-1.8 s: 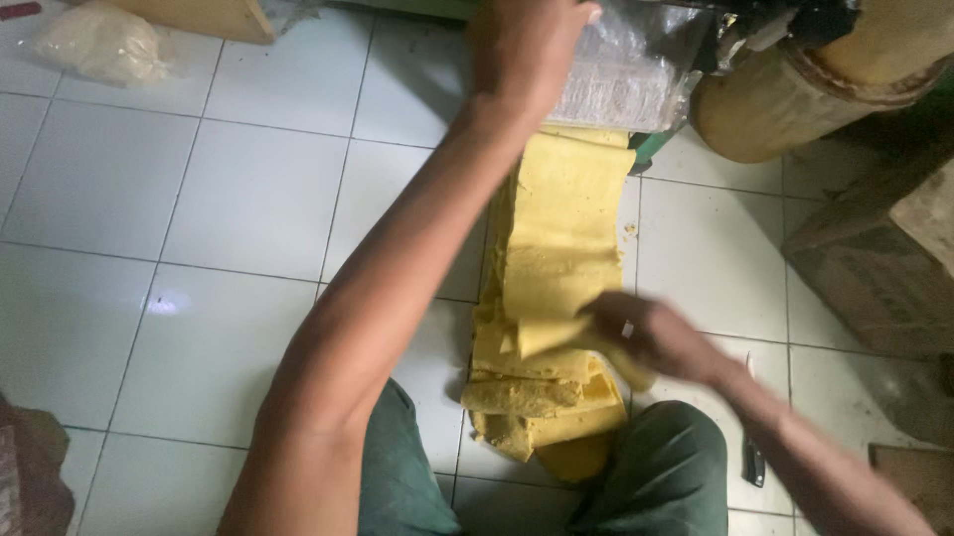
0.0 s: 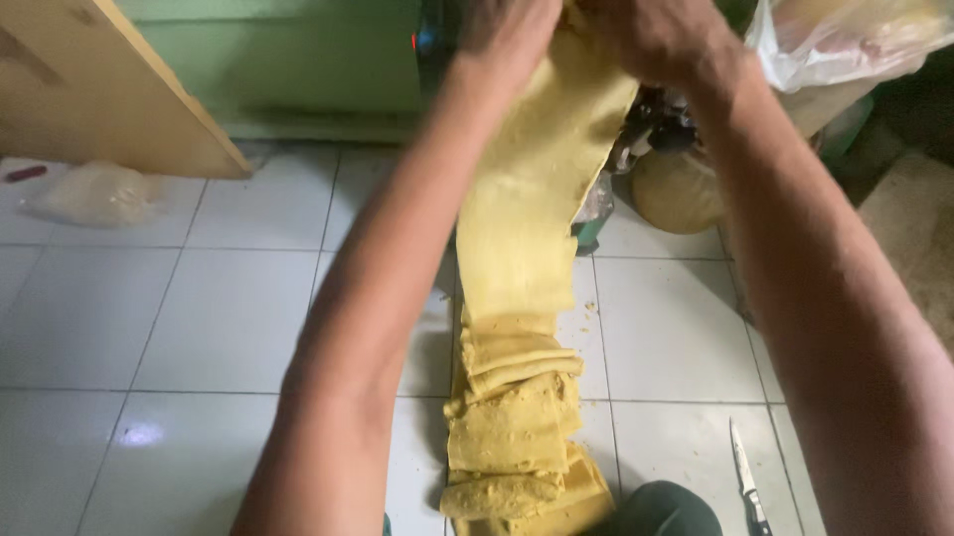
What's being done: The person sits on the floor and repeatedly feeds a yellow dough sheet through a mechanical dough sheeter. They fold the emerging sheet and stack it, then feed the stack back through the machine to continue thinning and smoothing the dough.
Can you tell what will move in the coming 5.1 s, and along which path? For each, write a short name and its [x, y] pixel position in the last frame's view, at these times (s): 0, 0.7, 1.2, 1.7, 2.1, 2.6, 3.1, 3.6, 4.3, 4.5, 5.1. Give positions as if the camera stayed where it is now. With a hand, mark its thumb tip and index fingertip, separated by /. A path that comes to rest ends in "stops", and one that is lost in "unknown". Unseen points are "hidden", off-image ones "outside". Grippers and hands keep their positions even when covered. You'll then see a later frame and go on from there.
long yellow dough sheet: hidden hidden hidden [543, 153] [542, 155] [516, 226] stops

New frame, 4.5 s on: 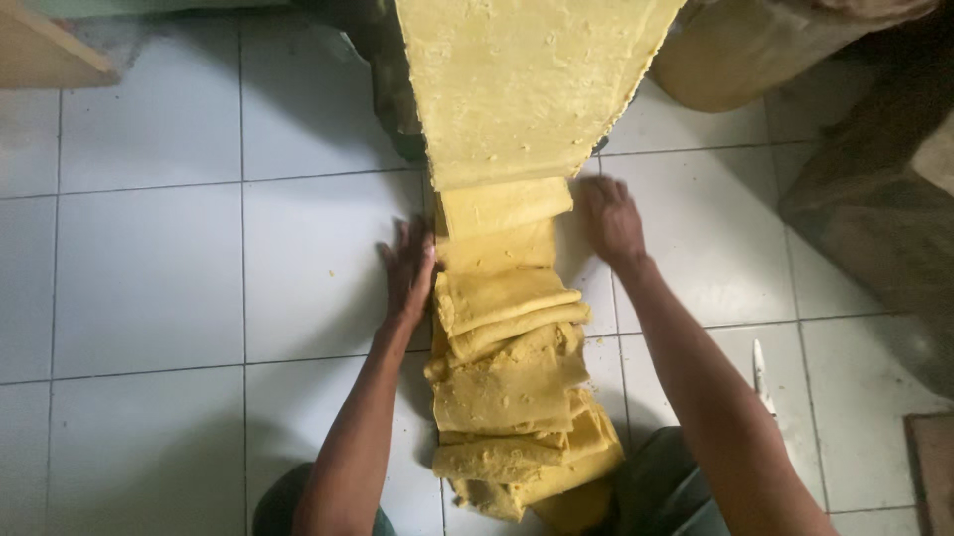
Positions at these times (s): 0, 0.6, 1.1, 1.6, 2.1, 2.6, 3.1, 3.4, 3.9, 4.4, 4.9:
left hand: [435, 237]/[427, 207] [434, 405]/[428, 377] [425, 376]/[396, 352] [362, 284]/[332, 250] [410, 376]/[398, 350] [496, 442]/[470, 404] [501, 448]/[480, 409] [501, 451]/[481, 410] [501, 452]/[481, 411] [504, 448]/[483, 403] [514, 452]/[483, 401]
right hand: [579, 202]/[576, 181] [598, 339]/[592, 330] [570, 396]/[580, 368] [559, 408]/[571, 384] [546, 393]/[555, 369] [546, 390]/[555, 368] [575, 364]/[580, 344] [588, 338]/[598, 324] [554, 357]/[557, 340] [562, 346]/[572, 339] outside

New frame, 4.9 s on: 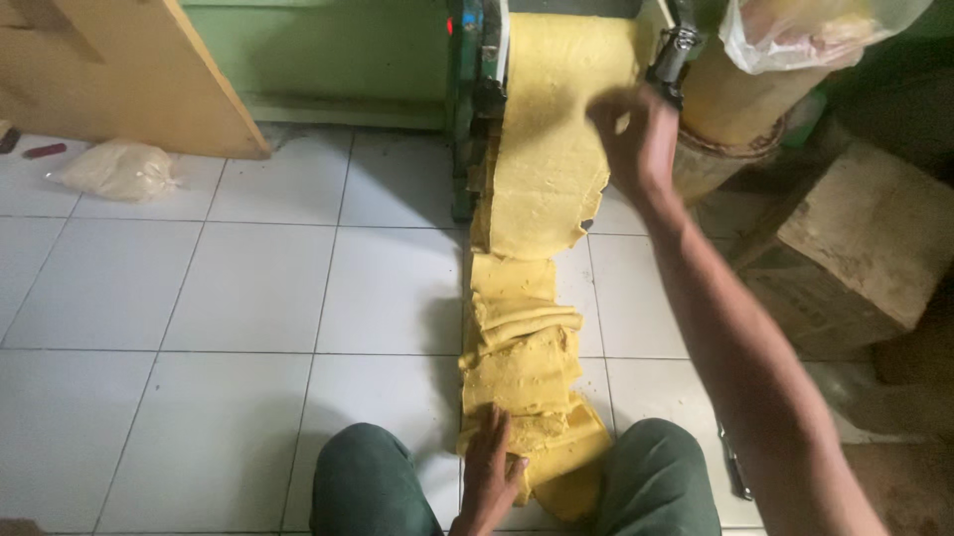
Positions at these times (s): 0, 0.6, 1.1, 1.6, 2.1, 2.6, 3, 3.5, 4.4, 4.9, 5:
long yellow dough sheet: [552, 141] [552, 141] [551, 177] [548, 189] [542, 196] [540, 205] [540, 217] [550, 199] [537, 248] [537, 207] [539, 203]
left hand: [526, 458]/[503, 406] [515, 445]/[503, 412] [476, 273]/[453, 254] [501, 245]/[484, 241] [516, 343]/[505, 316] [468, 289]/[444, 280] [506, 272]/[500, 274] [493, 322]/[496, 313] [472, 415]/[464, 402] [502, 345]/[479, 293] [508, 325]/[490, 292]
right hand: [599, 118]/[602, 125] [589, 116]/[601, 91] [548, 266]/[549, 274] [523, 252]/[529, 259] [565, 338]/[564, 325] [592, 301]/[592, 299] [546, 273]/[541, 275] [568, 337]/[560, 316] [528, 393]/[526, 370] [539, 270]/[536, 261] [535, 262]/[531, 253]

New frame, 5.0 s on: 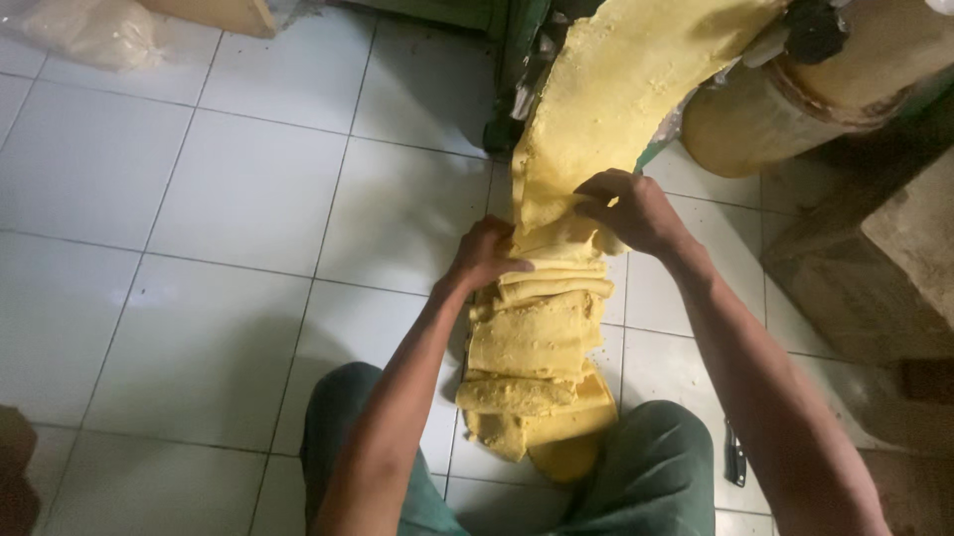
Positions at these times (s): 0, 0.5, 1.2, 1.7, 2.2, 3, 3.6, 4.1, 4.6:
long yellow dough sheet: [596, 134] [591, 138] [594, 136] [613, 103] [600, 138] [596, 167] [604, 142] [610, 126] [610, 122]
left hand: [534, 271]/[518, 231] [547, 216]/[515, 209] [550, 258]/[554, 236] [564, 245]/[576, 223] [563, 205]/[576, 183] [604, 202]/[614, 166] [573, 159]/[581, 131] [582, 112]/[585, 81] [597, 52]/[587, 32]
right hand: [582, 207]/[580, 195] [577, 193]/[578, 177] [611, 263]/[589, 239] [567, 283]/[569, 241] [568, 280]/[565, 248] [583, 346]/[574, 343] [583, 320]/[588, 289] [591, 286]/[603, 246] [599, 246]/[618, 199]

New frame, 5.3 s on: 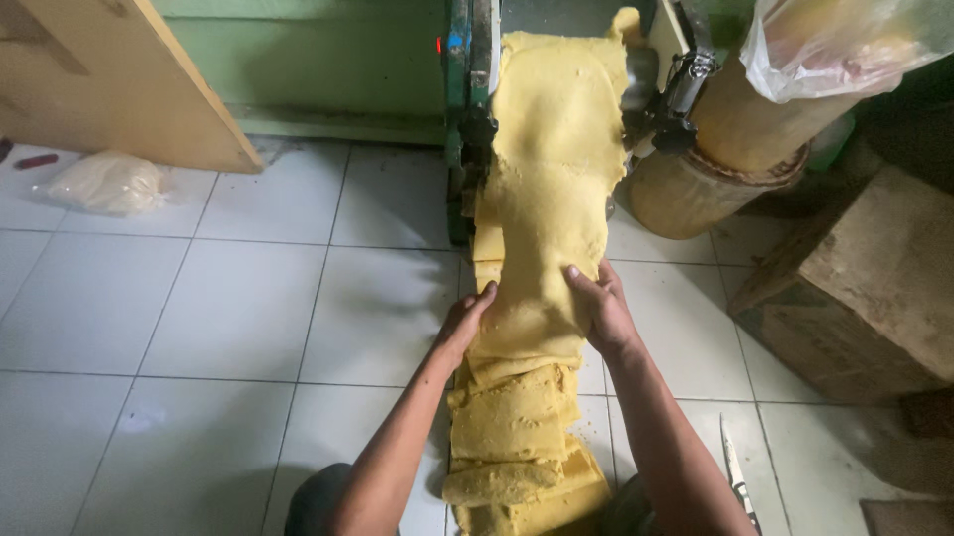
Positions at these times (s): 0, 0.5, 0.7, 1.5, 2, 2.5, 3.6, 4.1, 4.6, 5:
long yellow dough sheet: [549, 194] [537, 221] [536, 230] [545, 234] [543, 240] [580, 229] [529, 234] [524, 238] [526, 225] [529, 209]
left hand: [497, 283]/[491, 297] [496, 331]/[472, 298] [493, 346]/[464, 314] [495, 341]/[485, 322] [510, 358]/[496, 328] [531, 409]/[528, 394] [476, 405]/[468, 393] [485, 393]/[480, 373] [497, 371]/[494, 351] [505, 345]/[498, 320]
right hand: [571, 269]/[569, 244] [578, 297]/[579, 272] [573, 342]/[581, 321] [577, 349]/[567, 337] [558, 356]/[557, 325] [586, 385]/[584, 359] [554, 443]/[562, 420] [549, 442]/[551, 426] stops

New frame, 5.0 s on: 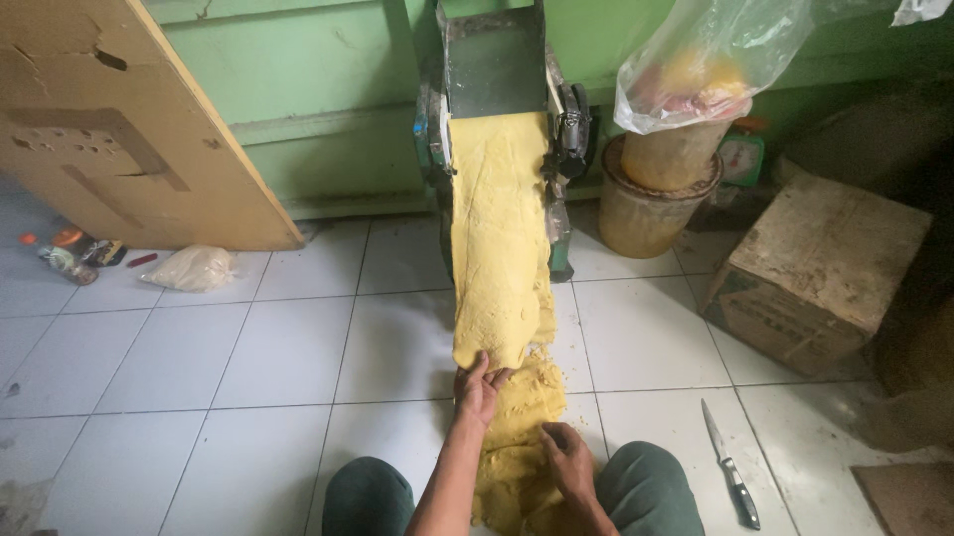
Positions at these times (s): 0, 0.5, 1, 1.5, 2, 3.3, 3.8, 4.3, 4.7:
long yellow dough sheet: [499, 241] [500, 227] [497, 214] [497, 204] [505, 224] [503, 236] [503, 244] [504, 249] [507, 251]
left hand: [487, 340]/[482, 325] [490, 305]/[488, 291] [486, 274]/[484, 260] [484, 244]/[483, 233] [463, 313]/[453, 306] [499, 264]/[502, 269] [495, 267]/[501, 272] [493, 272]/[501, 273] [489, 281]/[500, 280]
right hand: [540, 429]/[543, 420] [539, 428]/[543, 418] [539, 428]/[542, 420] [540, 432]/[542, 424] [556, 425]/[555, 420] [552, 397]/[548, 394] [552, 398]/[548, 395] [554, 396]/[550, 395] [547, 309]/[556, 296]

